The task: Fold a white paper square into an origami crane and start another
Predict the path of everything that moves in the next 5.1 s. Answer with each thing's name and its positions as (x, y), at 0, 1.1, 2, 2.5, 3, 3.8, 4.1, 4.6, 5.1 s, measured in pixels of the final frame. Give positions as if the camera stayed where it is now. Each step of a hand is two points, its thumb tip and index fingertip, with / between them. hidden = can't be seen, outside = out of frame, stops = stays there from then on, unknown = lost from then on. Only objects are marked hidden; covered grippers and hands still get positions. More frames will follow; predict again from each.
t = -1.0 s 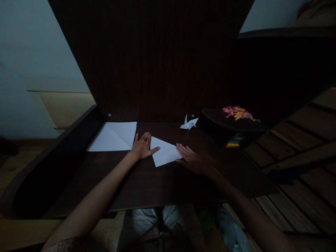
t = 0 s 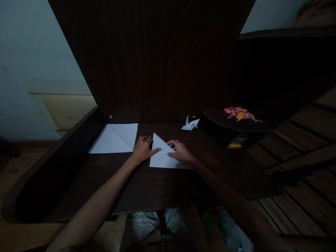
white folded paper triangle: (163, 155) (166, 153) (165, 152) (164, 146) (160, 146) (165, 139) (166, 138) (166, 139) (163, 147)
left hand: (161, 149)/(153, 140) (157, 148)/(159, 147) (158, 150)/(158, 133) (154, 134)/(154, 135) (159, 144)/(148, 132) (164, 149)/(162, 147) (165, 151)/(163, 155) (164, 150)/(162, 156) (162, 159)/(154, 164)
right hand: (169, 154)/(167, 145) (170, 148)/(169, 147) (173, 144)/(165, 142) (175, 142)/(169, 138) (171, 140)/(167, 140) (172, 140)/(173, 139) (174, 139)/(174, 138) (173, 139)/(174, 138) (170, 146)/(169, 146)

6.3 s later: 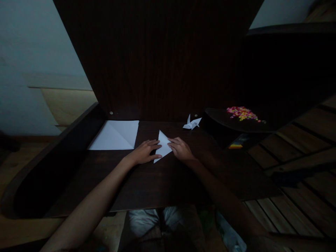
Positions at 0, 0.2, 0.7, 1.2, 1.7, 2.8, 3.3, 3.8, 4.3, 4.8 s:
white folded paper triangle: (163, 146) (163, 146) (163, 145) (164, 146) (164, 146) (165, 149) (165, 146) (168, 137) (165, 151) (166, 152)
left hand: (162, 157)/(162, 147) (162, 158)/(162, 147) (161, 159)/(162, 147) (160, 160)/(162, 148) (160, 159)/(162, 150) (161, 160)/(163, 151) (161, 158)/(161, 139) (159, 146)/(166, 136) (159, 159)/(162, 148) (168, 158)/(171, 145)
right hand: (170, 146)/(166, 146) (170, 146)/(166, 146) (169, 147)/(166, 145) (171, 146)/(171, 137) (175, 147)/(167, 144) (162, 137)/(161, 131) (162, 132)/(162, 132) (178, 133)/(177, 131) (178, 158)/(175, 155) (176, 158)/(172, 154)

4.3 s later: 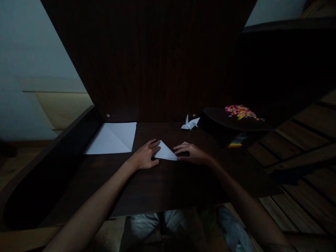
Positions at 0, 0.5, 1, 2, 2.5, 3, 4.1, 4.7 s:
white folded paper triangle: (164, 153) (165, 154) (166, 154) (166, 155) (165, 156) (164, 157) (154, 152) (153, 152)
left hand: (159, 161)/(161, 149) (168, 160)/(170, 146) (168, 160)/(170, 151) (167, 161)/(171, 152) (167, 164)/(172, 153) (169, 162)/(174, 155) (168, 160)/(176, 157) (170, 160)/(175, 158)

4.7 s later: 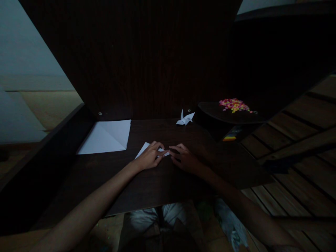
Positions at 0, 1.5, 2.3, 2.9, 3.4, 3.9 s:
white folded paper triangle: (149, 149) (148, 148) (148, 148) (159, 157) (161, 155) (161, 154)
left hand: (165, 156)/(170, 154) (164, 158)/(170, 154) (165, 158)/(170, 151) (161, 160)/(162, 146) (165, 166)/(162, 146) (164, 165)/(163, 147)
right hand: (172, 158)/(166, 154) (171, 163)/(168, 153) (170, 163)/(166, 154) (167, 149)/(166, 142) stops

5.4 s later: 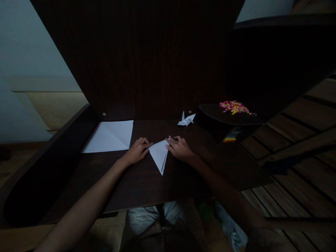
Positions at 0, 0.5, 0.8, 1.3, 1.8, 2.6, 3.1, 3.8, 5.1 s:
left hand: (150, 148)/(156, 144) (153, 148)/(161, 141) (154, 150)/(164, 145) (155, 150)/(162, 147) (155, 150)/(162, 147) (156, 150)/(162, 147) (157, 150)/(162, 147) (152, 150)/(161, 147) (153, 150)/(161, 148)

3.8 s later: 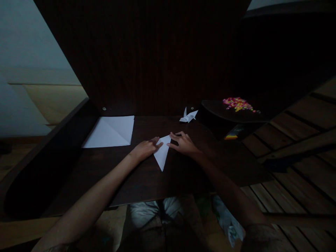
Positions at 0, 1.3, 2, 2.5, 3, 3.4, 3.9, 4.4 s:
left hand: (153, 146)/(161, 144) (154, 146)/(162, 144) (154, 147)/(162, 144) (154, 149)/(161, 146) (145, 147)/(156, 142) (159, 148)/(163, 141) (162, 150)/(166, 140) (162, 152)/(164, 144)
right hand: (167, 144)/(168, 135) (166, 145)/(167, 137) (167, 146)/(165, 137) (163, 154)/(164, 137) stops

